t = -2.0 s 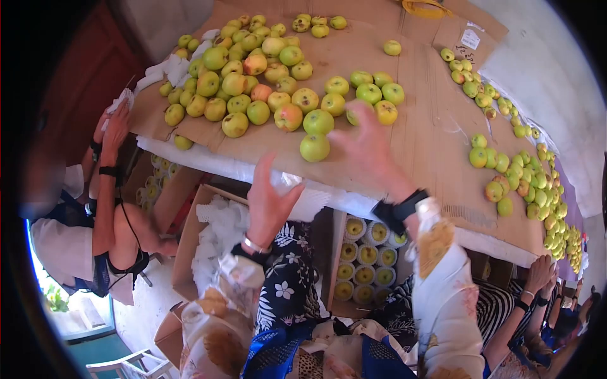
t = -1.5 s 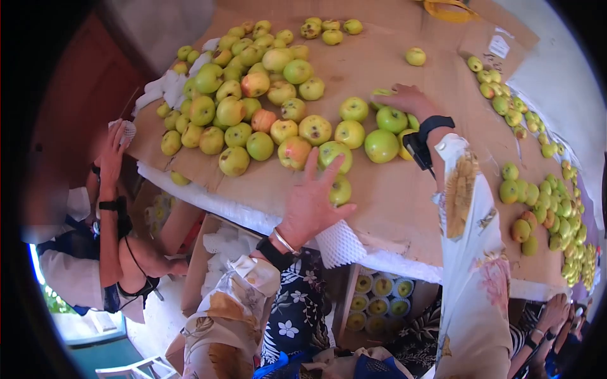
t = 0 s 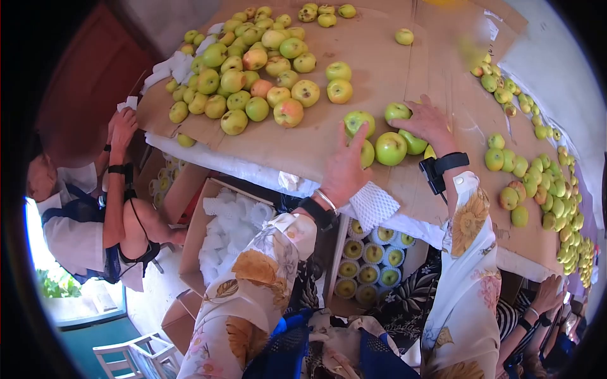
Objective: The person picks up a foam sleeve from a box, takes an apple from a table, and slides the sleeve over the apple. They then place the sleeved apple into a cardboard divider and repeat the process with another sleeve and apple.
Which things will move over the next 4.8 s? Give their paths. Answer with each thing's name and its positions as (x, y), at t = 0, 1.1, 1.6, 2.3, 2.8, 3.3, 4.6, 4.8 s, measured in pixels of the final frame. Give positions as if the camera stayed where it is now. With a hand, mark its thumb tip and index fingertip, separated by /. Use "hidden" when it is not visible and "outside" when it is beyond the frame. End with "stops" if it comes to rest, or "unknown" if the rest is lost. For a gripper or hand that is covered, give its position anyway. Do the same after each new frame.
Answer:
large green apple: (391, 149) (391, 149) (387, 151) (392, 168) (400, 239) (401, 277) (372, 288) (369, 286)
white foam net sleeve: (373, 206) (327, 287) (302, 292) (284, 287) (283, 278) (290, 278) (363, 285) (366, 284)
left hand: (366, 172)/(363, 124) (307, 258)/(308, 252) (278, 266)/(283, 266) (270, 258)/(269, 256) (285, 281)/(273, 274) (287, 277)/(282, 273) (357, 306)/(354, 301) (365, 305)/(356, 292)
right hand: (393, 126)/(410, 105) (539, 302)/(553, 275) (381, 177)/(399, 139) (383, 191)/(399, 161) (389, 260)/(409, 230) (401, 295)/(415, 268) (360, 298)/(388, 285) (363, 296)/(388, 283)

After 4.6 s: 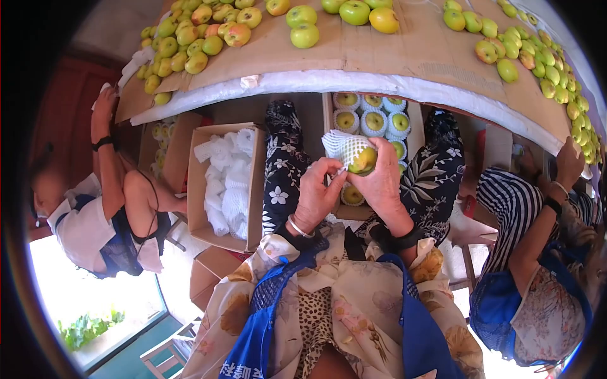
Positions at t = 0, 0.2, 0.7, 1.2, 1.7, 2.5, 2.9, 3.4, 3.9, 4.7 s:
large green apple: (360, 158) (357, 156) (337, 163) (332, 167) (328, 167) (325, 160) (331, 162) (354, 158) (358, 166) (318, 167)
white foam net sleeve: (343, 148) (348, 147) (337, 157) (331, 158) (331, 159) (328, 153) (331, 156) (356, 154) (349, 161) (315, 172)
left hand: (346, 176)/(340, 169) (354, 172)/(340, 159) (333, 160)/(333, 149) (342, 174)/(322, 148) (338, 170)/(330, 153) (329, 167)/(315, 141) (334, 173)/(321, 145) (337, 179)/(336, 171) (350, 195)/(350, 187) (295, 149)/(315, 141)
right hand: (348, 168)/(372, 141) (351, 165)/(371, 138) (353, 162)/(355, 151) (350, 163)/(350, 157) (342, 169)/(342, 162) (349, 177)/(350, 167) (333, 181)/(349, 154) (356, 170)/(366, 148) (352, 173)/(356, 152) (349, 166)/(362, 148)

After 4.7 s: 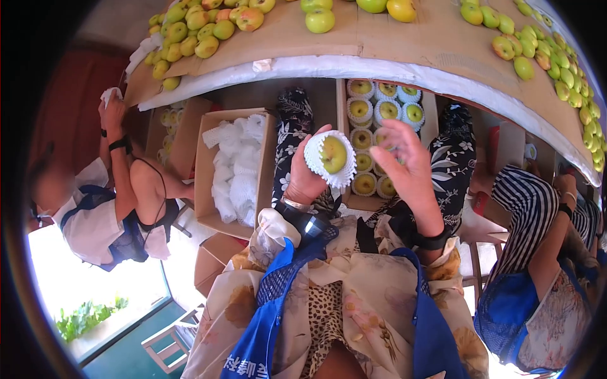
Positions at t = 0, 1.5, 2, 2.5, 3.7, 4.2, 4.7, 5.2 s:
large green apple: (332, 154) (326, 157) (331, 152) (338, 162) (332, 173) (327, 159) (325, 152) (333, 153)
white foam net sleeve: (328, 159) (320, 158) (325, 153) (338, 162) (331, 178) (327, 164) (322, 159) (331, 158)
left hand: (308, 135)/(329, 128) (302, 137)/(326, 132) (302, 136)/(322, 130) (313, 141)/(327, 144) (324, 154)/(344, 147) (306, 146)/(326, 144) (304, 146)/(321, 139) (307, 143)/(327, 134)
right hand: (366, 154)/(378, 136) (344, 182)/(338, 169) (342, 174)/(344, 165) (347, 169)/(348, 146) (356, 168)/(350, 152) (345, 175)/(347, 157) (340, 167)/(345, 160) (323, 186)/(354, 128)

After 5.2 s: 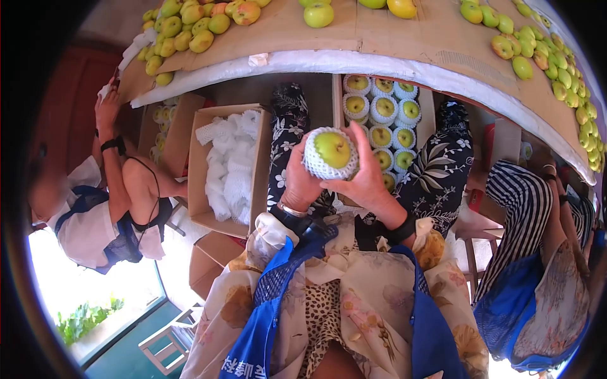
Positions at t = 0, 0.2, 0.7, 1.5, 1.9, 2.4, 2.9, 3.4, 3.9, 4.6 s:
large green apple: (332, 151) (334, 152) (335, 157) (348, 156) (351, 160) (350, 159) (345, 155) (343, 160) (331, 168) (327, 155)
white foam net sleeve: (330, 155) (331, 157) (336, 159) (348, 155) (351, 159) (350, 159) (346, 155) (343, 161) (329, 169) (328, 156)
left hand: (306, 141)/(326, 131) (309, 142)/(331, 135) (342, 155)/(334, 137) (357, 160)/(336, 132) (352, 159)/(345, 137) (349, 157)/(348, 140) (345, 154)/(341, 136) (323, 141)/(346, 143) (323, 151)/(334, 148) (308, 140)/(330, 137)
right hand: (323, 184)/(353, 125) (319, 183)/(353, 125) (334, 180)/(346, 125) (372, 141)/(356, 132) (376, 145)/(357, 137) (374, 142)/(357, 136) (383, 134)/(361, 128) (361, 141)/(345, 142) (329, 186)/(322, 144) (363, 136)/(375, 117)

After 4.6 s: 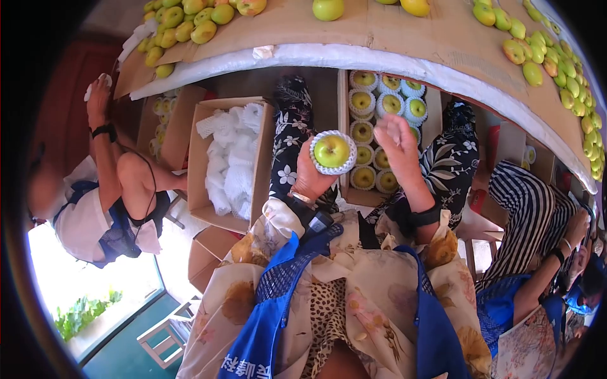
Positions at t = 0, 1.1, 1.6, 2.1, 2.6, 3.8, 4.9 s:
large green apple: (332, 152) (334, 145) (353, 130) (363, 71) stops
white foam net sleeve: (333, 153) (334, 146) (354, 131) (363, 77) stops
left hand: (313, 136)/(336, 133) (325, 139)/(325, 134) (317, 135)/(322, 134) (281, 145)/(291, 137) (280, 143)/(291, 135) unknown
right hand: (371, 134)/(383, 115) (342, 145)/(341, 136) (361, 129)/(359, 124) (370, 69)/(373, 71) (364, 67)/(372, 66) (367, 69)/(378, 71) (364, 69)/(372, 71)

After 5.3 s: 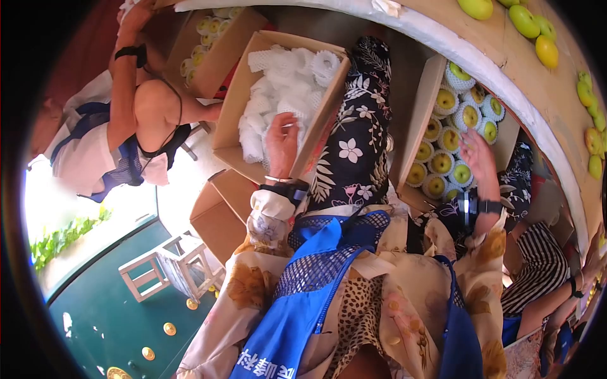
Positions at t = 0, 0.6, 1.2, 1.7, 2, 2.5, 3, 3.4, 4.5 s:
white foam net sleeve: hidden hidden (256, 123) (318, 126) (417, 179) (423, 190) (430, 184) (429, 192) (420, 163)
left hand: (295, 126)/(292, 116) (279, 109)/(275, 99) (247, 112)/(241, 109) (303, 110)/(307, 105) (427, 165)/(426, 157) (425, 168)/(420, 164) (422, 159)/(423, 157) (425, 191)/(434, 174) (404, 173)/(400, 157)
right hand: (475, 132)/(467, 129) (449, 171)/(443, 163) (443, 172)/(437, 165) (438, 173)/(432, 164) (444, 172)/(427, 160) (443, 184)/(442, 177) (448, 172)/(452, 172) (442, 174)/(446, 171) (447, 163)/(446, 160)

